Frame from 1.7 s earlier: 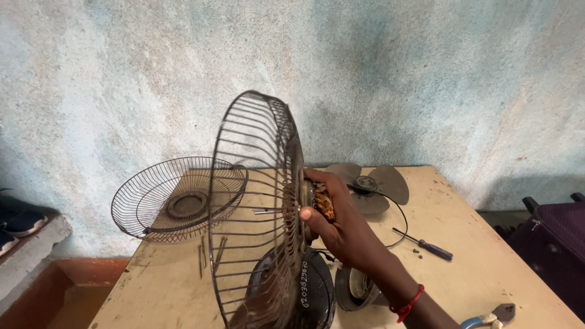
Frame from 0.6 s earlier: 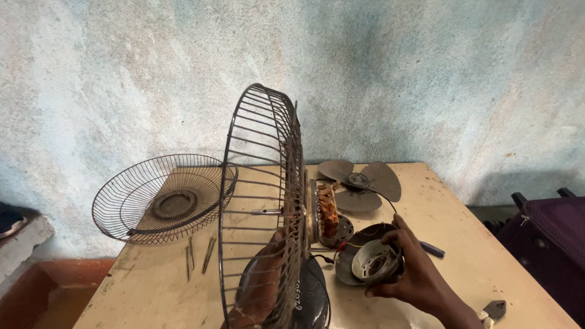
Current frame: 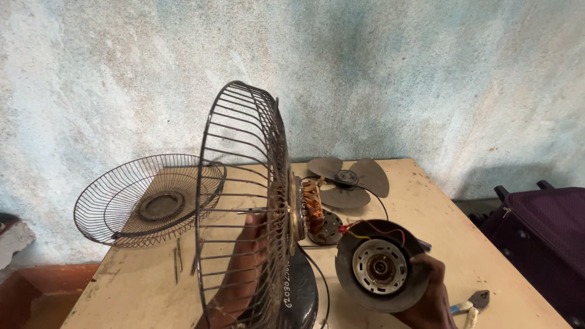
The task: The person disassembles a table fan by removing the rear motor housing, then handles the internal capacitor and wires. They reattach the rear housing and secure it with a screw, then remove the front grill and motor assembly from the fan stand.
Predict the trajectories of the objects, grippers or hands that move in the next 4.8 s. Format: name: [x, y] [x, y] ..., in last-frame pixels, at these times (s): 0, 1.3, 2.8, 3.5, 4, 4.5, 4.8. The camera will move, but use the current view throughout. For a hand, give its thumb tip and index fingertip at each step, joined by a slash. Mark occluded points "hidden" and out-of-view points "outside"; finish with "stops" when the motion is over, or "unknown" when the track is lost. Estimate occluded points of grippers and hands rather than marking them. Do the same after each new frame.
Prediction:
black motor housing with attached wires: [381, 266] [360, 205] [342, 210] [319, 208] stops
left hand: [249, 223]/[275, 219] [264, 205]/[270, 203] [263, 226]/[270, 223] [266, 234]/[273, 191] [278, 235]/[285, 195] [279, 236]/[283, 193] [274, 233]/[279, 187]
right hand: [377, 295]/[415, 257] [355, 249]/[393, 170] [358, 241]/[345, 173] [326, 219]/[333, 172] [338, 202]/[333, 177] [342, 170]/[325, 197] [344, 180]/[338, 175]

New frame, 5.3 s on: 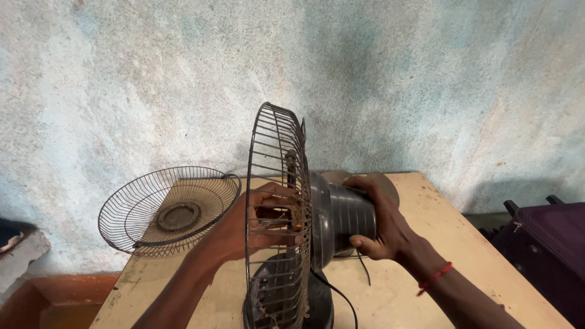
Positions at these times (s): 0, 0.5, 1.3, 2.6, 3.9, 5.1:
black table fan with wire rear grill: [289, 228] [290, 230] [295, 245] [300, 245] [296, 239] [308, 282]
black motor housing with attached wires: [339, 218] [337, 214] [336, 214] [335, 211] [356, 218] [475, 255]
left hand: [298, 242]/[297, 204] [292, 220]/[298, 192] [303, 240]/[299, 197] [294, 209]/[301, 184] [302, 241]/[295, 194] [215, 211]/[218, 202]
right hand: [353, 241]/[350, 183] [363, 214]/[350, 188] [369, 185]/[364, 178] [364, 183]/[349, 198] [390, 192]/[352, 200] [488, 258]/[444, 246]

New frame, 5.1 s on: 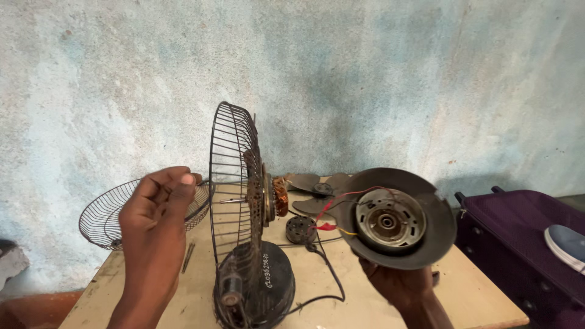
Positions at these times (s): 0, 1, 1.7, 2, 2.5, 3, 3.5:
black motor housing with attached wires: [395, 219] [398, 302] [409, 305] [386, 277] [353, 236] [347, 197] [321, 167]
left hand: [189, 183]/[192, 179] [414, 281]/[410, 270] [388, 277]/[382, 270] [362, 261]/[341, 259] [323, 214]/[325, 211] [312, 174]/[314, 174] [288, 143]/[286, 143]
right hand: [405, 221]/[374, 215] [389, 307]/[361, 299] [385, 298]/[357, 294] [403, 298]/[370, 294] [400, 225]/[398, 211] [371, 190]/[381, 189] [349, 152]/[367, 153]

